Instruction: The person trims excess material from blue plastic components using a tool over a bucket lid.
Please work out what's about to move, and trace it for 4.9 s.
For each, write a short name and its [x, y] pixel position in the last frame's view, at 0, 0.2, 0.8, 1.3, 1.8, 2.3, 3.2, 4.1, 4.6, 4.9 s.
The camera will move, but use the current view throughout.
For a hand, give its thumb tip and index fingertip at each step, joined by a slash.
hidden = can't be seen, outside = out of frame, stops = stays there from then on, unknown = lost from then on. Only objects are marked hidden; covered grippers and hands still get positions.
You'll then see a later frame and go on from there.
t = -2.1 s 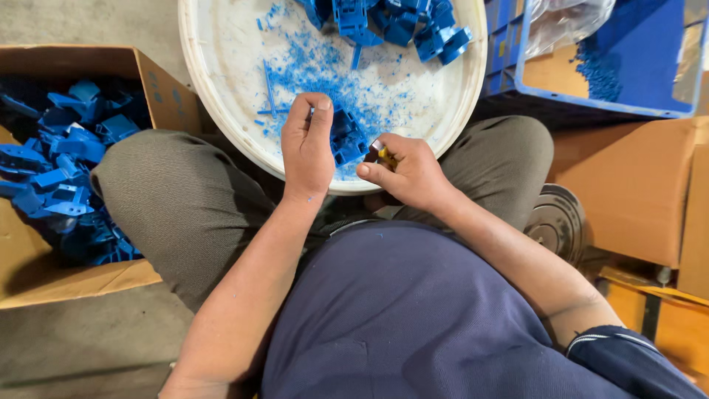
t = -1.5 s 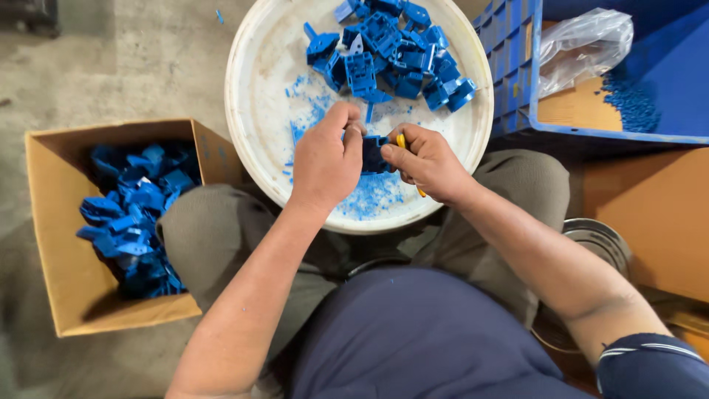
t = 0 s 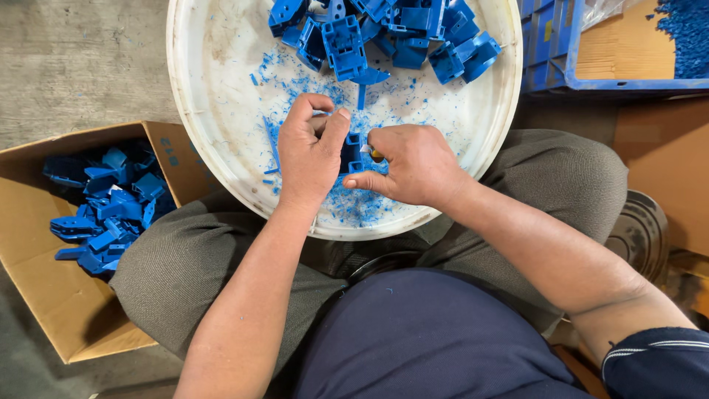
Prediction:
yellow utility knife: [378, 154] [379, 160] [388, 140] stops
left hand: [345, 113]/[335, 115] [344, 113]/[333, 113] [331, 105]/[331, 108] [323, 115]/[339, 133] [331, 117]/[344, 133] stops
right hand: [347, 191]/[388, 161] [348, 191]/[389, 163] [362, 155]/[374, 148] [358, 163]/[376, 138] [350, 183]/[383, 145] [352, 179]/[382, 140] stops

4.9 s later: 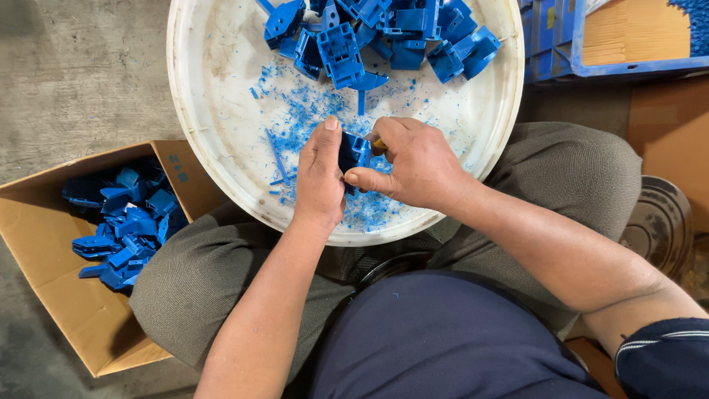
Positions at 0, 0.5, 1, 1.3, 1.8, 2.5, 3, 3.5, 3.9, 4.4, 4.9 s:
blue plastic component: [352, 156] [352, 157] [353, 157] [350, 155] [351, 152] [352, 147] [353, 146] [346, 149] [349, 138] stops
yellow utility knife: [380, 144] [380, 144] [380, 145] [378, 145] [380, 165] [376, 144] [377, 148] [379, 148] [379, 150] stops
left hand: [328, 122]/[342, 141] [328, 123]/[340, 141] [329, 122]/[342, 141] [331, 119]/[342, 140] [327, 119]/[335, 147] [330, 120]/[336, 147] [332, 120]/[338, 145] [328, 121]/[332, 139] [338, 147]/[333, 137] stops
right hand: [346, 186]/[379, 145] [348, 187]/[383, 144] [348, 187]/[380, 145] [347, 183]/[382, 146] [355, 180]/[384, 181] [350, 171]/[381, 145] [351, 169]/[384, 157] [353, 170]/[379, 157] [347, 170]/[383, 159] [348, 171]/[388, 164] [349, 168]/[388, 166]

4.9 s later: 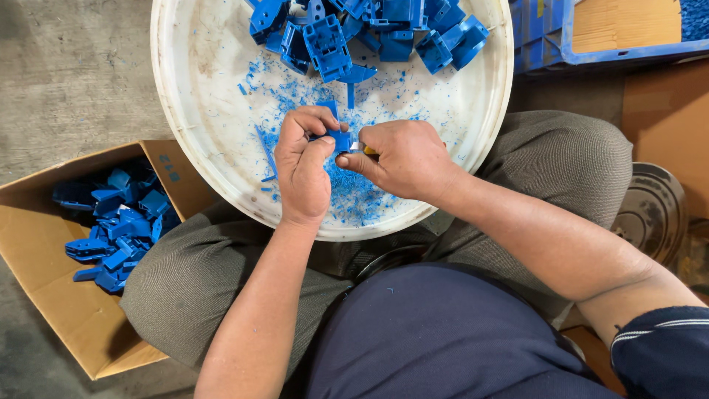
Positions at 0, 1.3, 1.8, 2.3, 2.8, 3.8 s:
blue plastic component: [337, 134] [343, 147] [337, 153] [339, 154] [338, 154] [332, 151]
yellow utility knife: [370, 150] [373, 133] [366, 142] [365, 141] [361, 146] [358, 148]
left hand: [327, 145]/[322, 135] [344, 119]/[332, 136] [324, 116]/[325, 137] [328, 119]/[330, 139] [326, 115]/[328, 136] [322, 110]/[322, 135]
right hand: [340, 163]/[380, 160] [354, 144]/[367, 130] [340, 198]/[360, 143] [338, 197]/[364, 144] [336, 198]/[367, 148] [332, 192]/[359, 149]

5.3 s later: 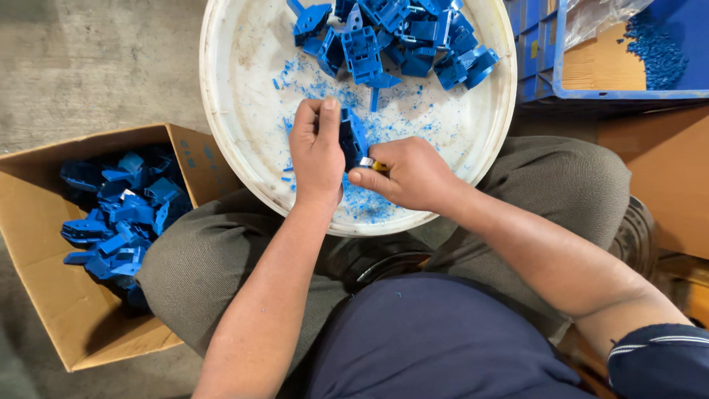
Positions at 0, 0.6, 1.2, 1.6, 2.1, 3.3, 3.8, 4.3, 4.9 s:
blue plastic component: [351, 139] [353, 132] [353, 137] [363, 153] [348, 144] [353, 154] [360, 158] [344, 137] [338, 157]
yellow utility knife: [380, 166] [388, 150] [387, 135] [386, 125] hidden [402, 146] [404, 153] [375, 140] [372, 133]
left hand: [329, 102]/[336, 119] [323, 109]/[328, 110] [332, 105]/[336, 114] [356, 113]/[353, 133] [328, 104]/[332, 127] [347, 109]/[343, 136] [350, 112]/[349, 138] [340, 106]/[344, 96] [330, 121]/[334, 134]
right hand: [349, 180]/[386, 175] [359, 158]/[388, 160] [387, 125]/[384, 137] [377, 125]/[389, 125] [369, 175]/[376, 168] [354, 188]/[378, 155] [354, 194]/[392, 169] [347, 160]/[358, 136] [348, 149]/[353, 133]

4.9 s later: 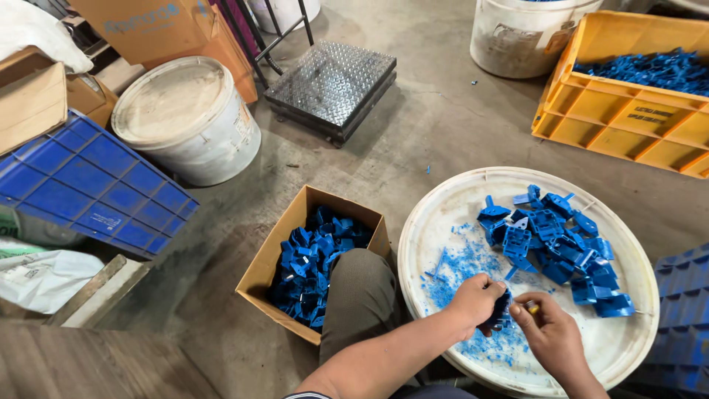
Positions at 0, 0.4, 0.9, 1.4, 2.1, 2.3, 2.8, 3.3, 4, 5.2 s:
blue plastic component: [496, 310] [520, 304] [514, 295] [531, 318] [526, 324] [514, 316] [487, 300] [486, 304] [484, 309] [487, 314]
yellow utility knife: [533, 310] [548, 311] [556, 327] [558, 308] [565, 286] [559, 290] [550, 286] [551, 290] [546, 297] [544, 295]
left hand: [505, 284]/[501, 294] [523, 293]/[515, 290] [525, 294]/[500, 296] [545, 343]/[524, 317] [541, 346]/[516, 323] [528, 322]/[504, 307] [497, 286]/[486, 294] [494, 288]/[488, 299] [492, 295]/[481, 304] [498, 304]/[488, 309]
right hand: [509, 309]/[516, 302] [529, 314]/[536, 307] [545, 318]/[545, 300] [552, 312]/[544, 301] [550, 292]/[576, 266] [549, 296]/[574, 267] [546, 293]/[553, 271] [552, 294]/[556, 274] [544, 300]/[552, 274] [541, 301]/[548, 278]

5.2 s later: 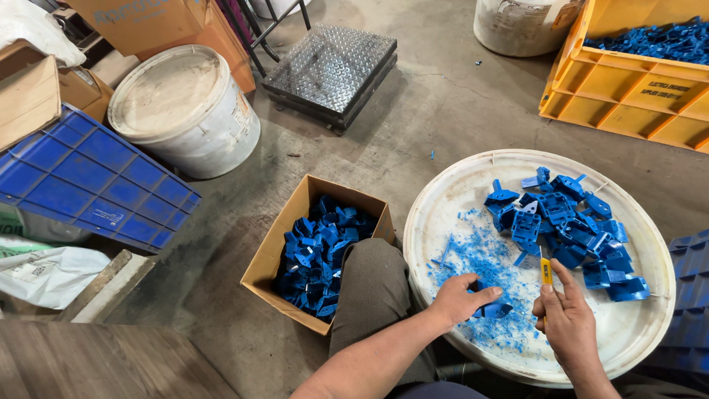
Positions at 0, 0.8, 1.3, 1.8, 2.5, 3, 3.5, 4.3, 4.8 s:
blue plastic component: [489, 303] [490, 307] [496, 275] [492, 246] [502, 267] stops
yellow utility knife: [546, 283] [544, 283] [584, 295] [528, 291] [512, 301] [519, 299] [524, 299] [516, 299] [527, 300]
left hand: [500, 292]/[489, 298] [503, 298]/[494, 300] [502, 262]/[499, 270] [495, 231]/[491, 234] [502, 247]/[497, 249] stops
right hand: [543, 289]/[551, 265] [540, 290]/[547, 264] [586, 295]/[584, 268] [541, 313]/[534, 288] [518, 313]/[508, 291] [523, 311]/[514, 287] [520, 313]/[519, 284] [518, 311]/[515, 288] [522, 310]/[522, 283]

